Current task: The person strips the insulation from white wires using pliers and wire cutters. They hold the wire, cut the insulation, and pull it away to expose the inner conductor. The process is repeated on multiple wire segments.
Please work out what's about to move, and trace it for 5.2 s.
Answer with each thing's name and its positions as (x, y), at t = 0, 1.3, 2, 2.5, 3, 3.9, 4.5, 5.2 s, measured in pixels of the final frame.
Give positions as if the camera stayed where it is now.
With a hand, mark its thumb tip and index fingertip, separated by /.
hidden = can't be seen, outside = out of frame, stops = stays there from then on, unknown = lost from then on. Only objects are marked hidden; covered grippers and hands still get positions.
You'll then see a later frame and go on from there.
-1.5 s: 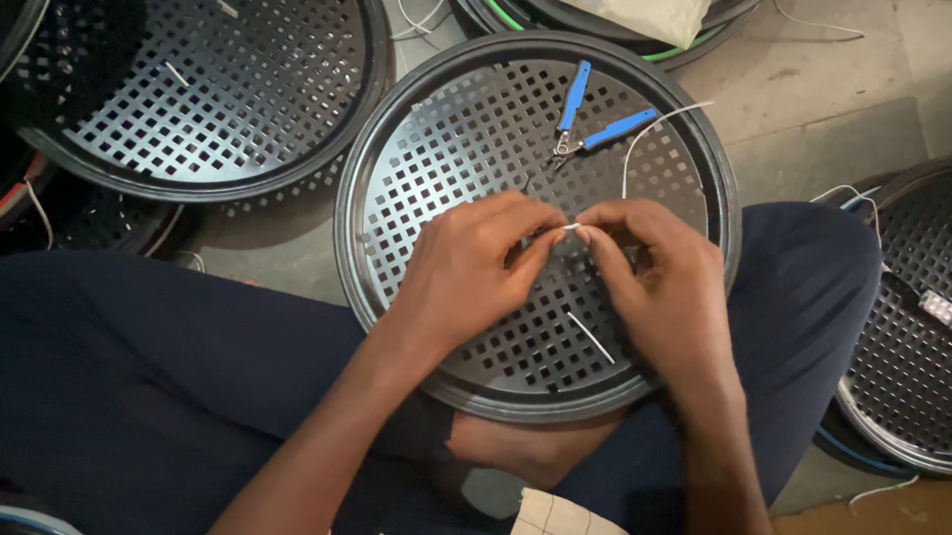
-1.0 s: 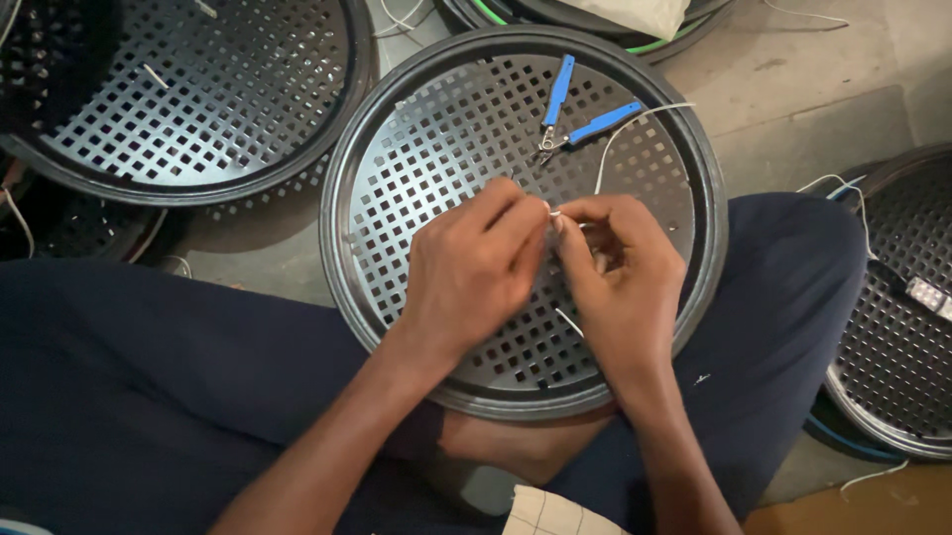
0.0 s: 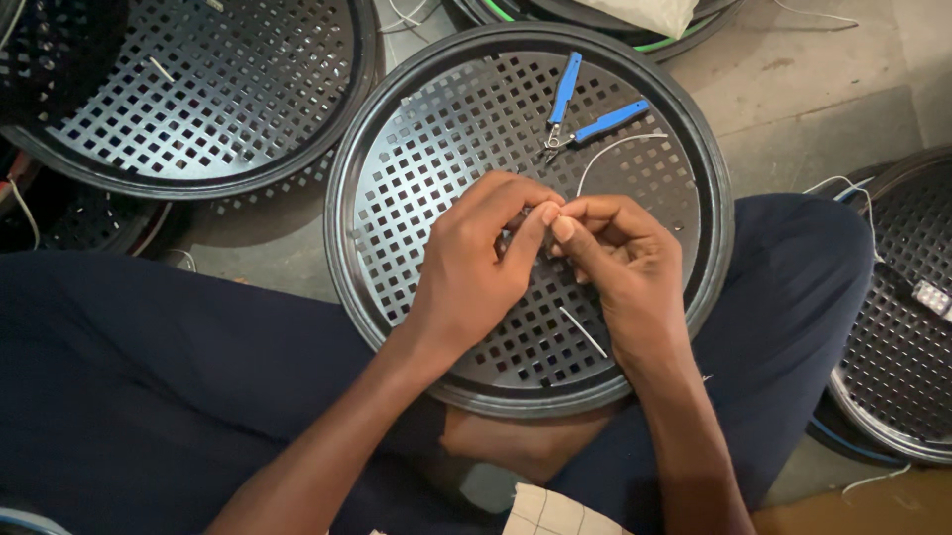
long white wire: (580, 187) (613, 171) (613, 173) (619, 169) (616, 176) (587, 188) (580, 192) (576, 189)
round black perforated tray: (528, 218) (528, 218) (528, 218) (528, 218) (528, 218) (526, 217) (512, 213) (501, 219)
left hand: (551, 210)/(554, 198) (540, 203)/(551, 188) (538, 208)/(540, 195) (421, 148)/(415, 129) (454, 130)/(451, 107) (364, 190)/(328, 153) (339, 103)/(332, 145) (461, 181)/(456, 151)
right hand: (561, 228)/(558, 214) (557, 210)/(568, 198) (566, 213)/(571, 203) (574, 208)/(576, 197) (569, 216)/(580, 209) (547, 222)/(554, 214) (528, 221)/(538, 218) (515, 224)/(519, 212)

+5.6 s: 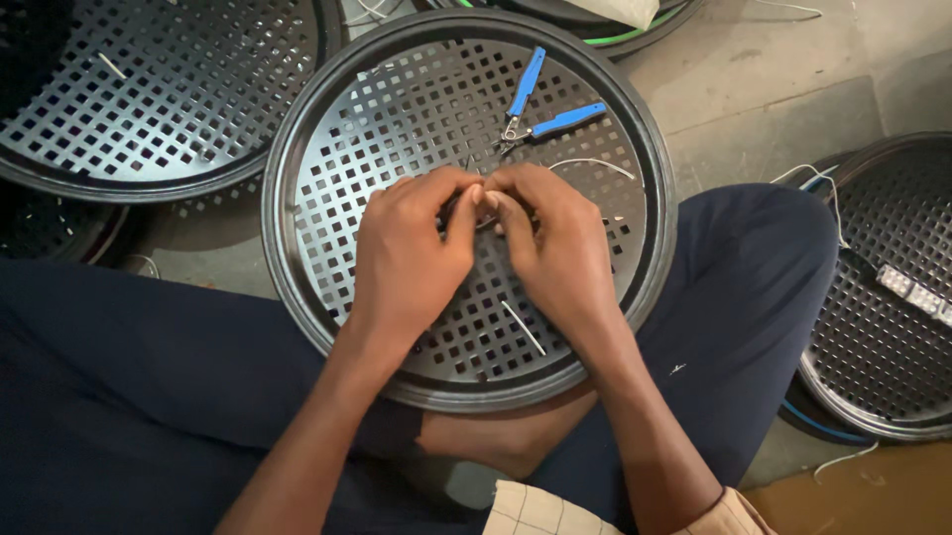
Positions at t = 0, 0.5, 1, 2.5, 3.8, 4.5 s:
blue-handled wire cutters: (537, 114) (537, 114) (537, 114) (537, 114) (612, 122) (579, 209)
long white wire: (547, 169) (592, 174) hidden (472, 220) (506, 221) (503, 222)
left hand: (474, 193)/(477, 183) (451, 209)/(446, 203) (449, 207)/(447, 202) (460, 201)/(465, 202) (472, 212)/(475, 213) (483, 220)/(492, 215)
right hand: (497, 197)/(495, 185) (446, 209)/(446, 159) (416, 111)/(380, 62) (474, 208)/(473, 185) (578, 115)/(600, 96) (523, 215)/(524, 208)

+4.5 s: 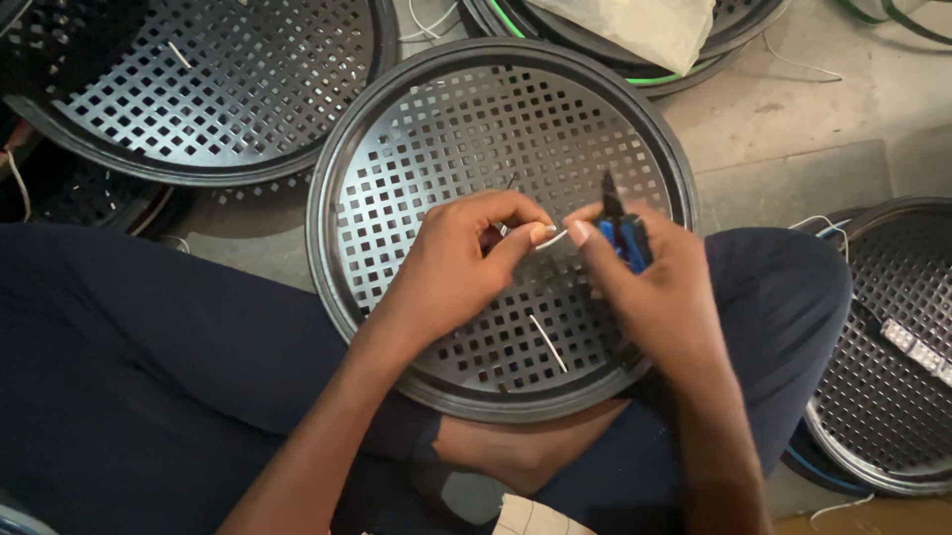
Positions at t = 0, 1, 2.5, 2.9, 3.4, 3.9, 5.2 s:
blue-handled wire cutters: (622, 235) (600, 237) (610, 269) (613, 272) (606, 277) stops
long white wire: (555, 239) (544, 258) (550, 230) (554, 231) (551, 232) (547, 233) (543, 232)
left hand: (539, 236)/(546, 232) (543, 240)/(545, 232) (539, 254)/(540, 249) (529, 250)/(539, 248) (522, 256)/(537, 253) (528, 253)/(524, 255) (524, 258)/(518, 262)
right hand: (575, 234)/(574, 228) (560, 240)/(560, 245) (569, 288)/(581, 261) (566, 289)/(561, 259) (572, 292)/(564, 274) (558, 294)/(561, 265) (569, 296)/(583, 271)

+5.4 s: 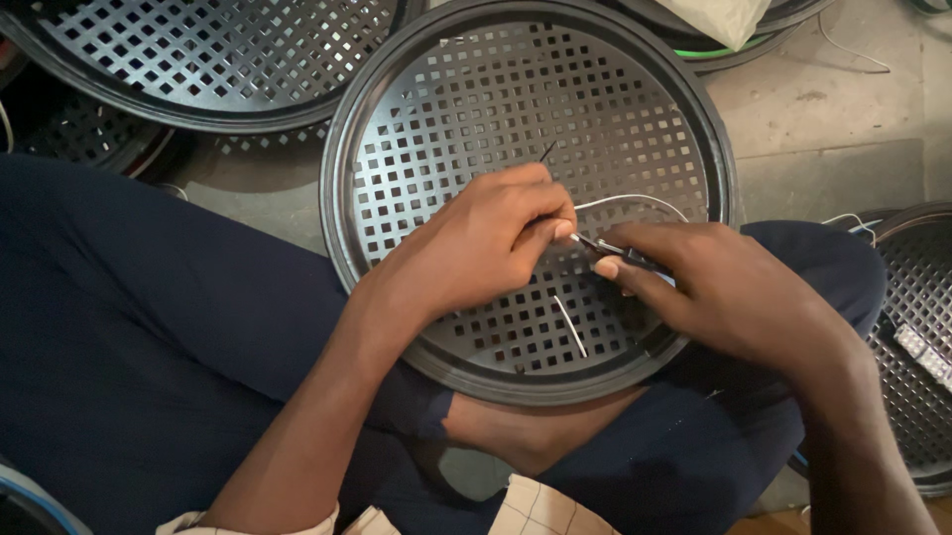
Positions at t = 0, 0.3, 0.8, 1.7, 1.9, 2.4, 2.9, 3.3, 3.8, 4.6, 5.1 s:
blue-handled wire cutters: (634, 260) (633, 260) (632, 261) (647, 243) (662, 204) (666, 189) (665, 190) (664, 196) (643, 250) (648, 277) (639, 297)
long white wire: (585, 205) (584, 206) (584, 207) (584, 203) (589, 197) (595, 188) (592, 189) (591, 188) (598, 190) (594, 193) (594, 199)
left hand: (565, 231)/(553, 234) (563, 230)/(556, 232) (562, 228)/(554, 232) (565, 209)/(568, 208) (572, 199)/(585, 195) (577, 196)/(579, 185) (575, 199)/(579, 190) (575, 203)/(579, 188) (576, 215)/(587, 199) (571, 229)/(586, 225) (572, 233)/(581, 233)
right hand: (598, 273)/(605, 242) (597, 274)/(603, 241) (598, 275)/(612, 250) (613, 260)/(617, 261) (644, 242)/(627, 180) (655, 225)/(615, 165) (652, 229)/(612, 167) (646, 218)/(612, 173) (616, 271)/(624, 242) (607, 275)/(603, 285) (618, 268)/(591, 301)

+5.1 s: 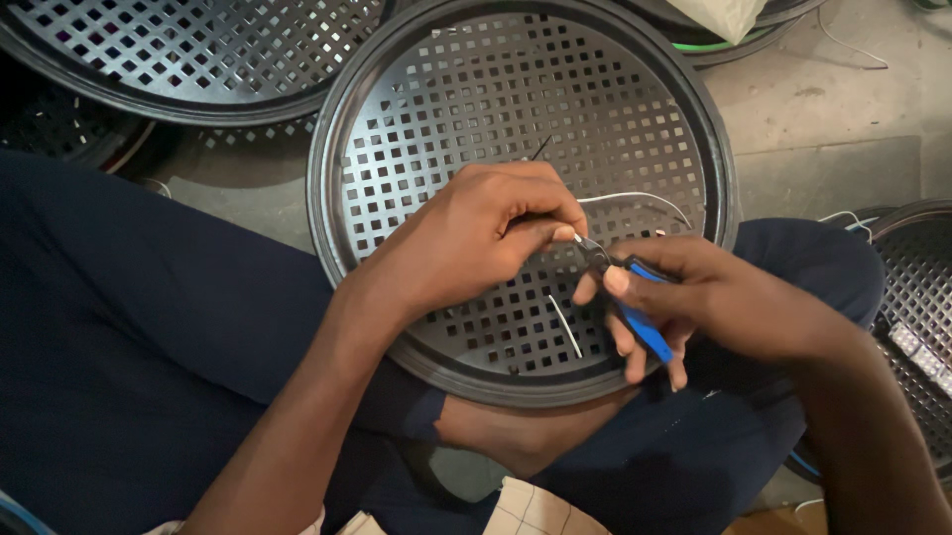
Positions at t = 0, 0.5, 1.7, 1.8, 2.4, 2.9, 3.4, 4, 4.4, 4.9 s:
blue-handled wire cutters: (634, 299) (631, 298) (624, 279) (622, 279) (622, 293) (649, 250) (644, 251) (645, 261) (646, 259) (645, 253)
left hand: (567, 234)/(575, 233) (563, 230)/(564, 231) (564, 218)/(572, 208) (564, 220)/(575, 205) (562, 204)/(574, 196) (564, 205)/(581, 198) (569, 217)/(571, 211) (570, 224)/(574, 213) (573, 218)/(576, 208) (570, 216)/(574, 204)
right hand: (613, 269)/(585, 302) (608, 264)/(582, 309) (621, 244)/(597, 295) (622, 243)/(597, 292) (618, 266)/(581, 292) (609, 259)/(626, 234) (603, 265)/(617, 239) (604, 274)/(609, 282) (609, 272)/(597, 282) (608, 266)/(599, 252)

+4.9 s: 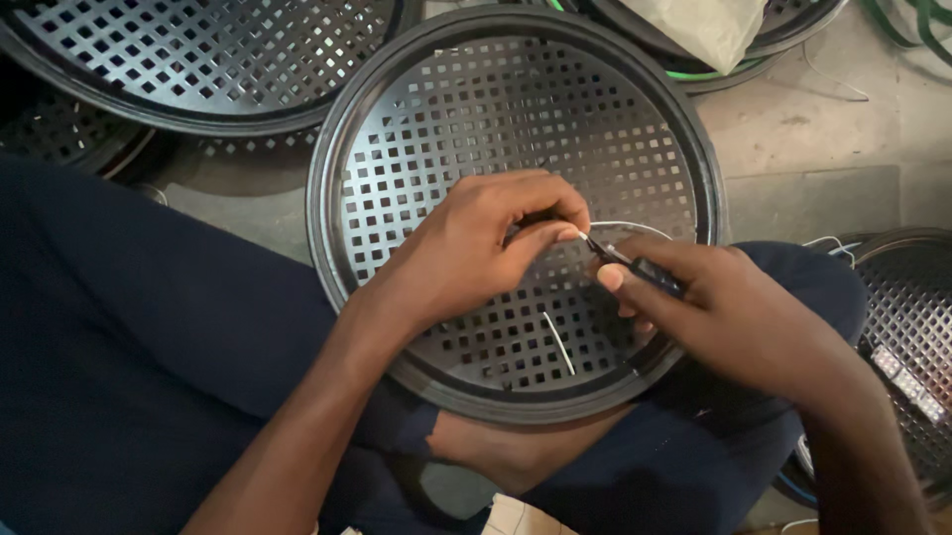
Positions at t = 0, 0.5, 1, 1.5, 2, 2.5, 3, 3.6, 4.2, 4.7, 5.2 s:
blue-handled wire cutters: (643, 270) (638, 275) (634, 295) (633, 300) (633, 300) (631, 300) (628, 300) (630, 299) (627, 297) stops
right hand: (607, 283)/(597, 269) (607, 292)/(618, 273) (609, 283)/(588, 294) (611, 279)/(589, 300) (616, 269)/(593, 303) (615, 270)/(591, 302) (607, 277)/(588, 300) (604, 267)/(596, 318) (606, 266)/(594, 312) (602, 277)/(596, 319) (588, 275)/(592, 325)

